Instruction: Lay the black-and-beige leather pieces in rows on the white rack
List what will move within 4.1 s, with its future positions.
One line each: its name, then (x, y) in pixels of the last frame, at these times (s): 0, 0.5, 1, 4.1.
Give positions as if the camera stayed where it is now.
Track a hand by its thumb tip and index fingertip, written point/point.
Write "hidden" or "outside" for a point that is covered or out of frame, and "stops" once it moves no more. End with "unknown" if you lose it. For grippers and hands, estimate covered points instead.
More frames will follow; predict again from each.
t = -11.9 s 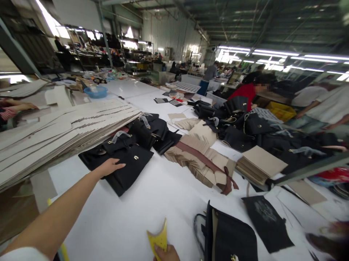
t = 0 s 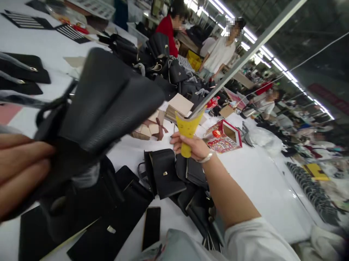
yellow plastic tool: (188, 130) (234, 178) hidden (276, 227)
black leather panels with wrapped handles: (22, 74) (22, 74) (22, 74) (232, 215)
right hand: (177, 136)/(172, 137) (229, 180)/(226, 180) unknown

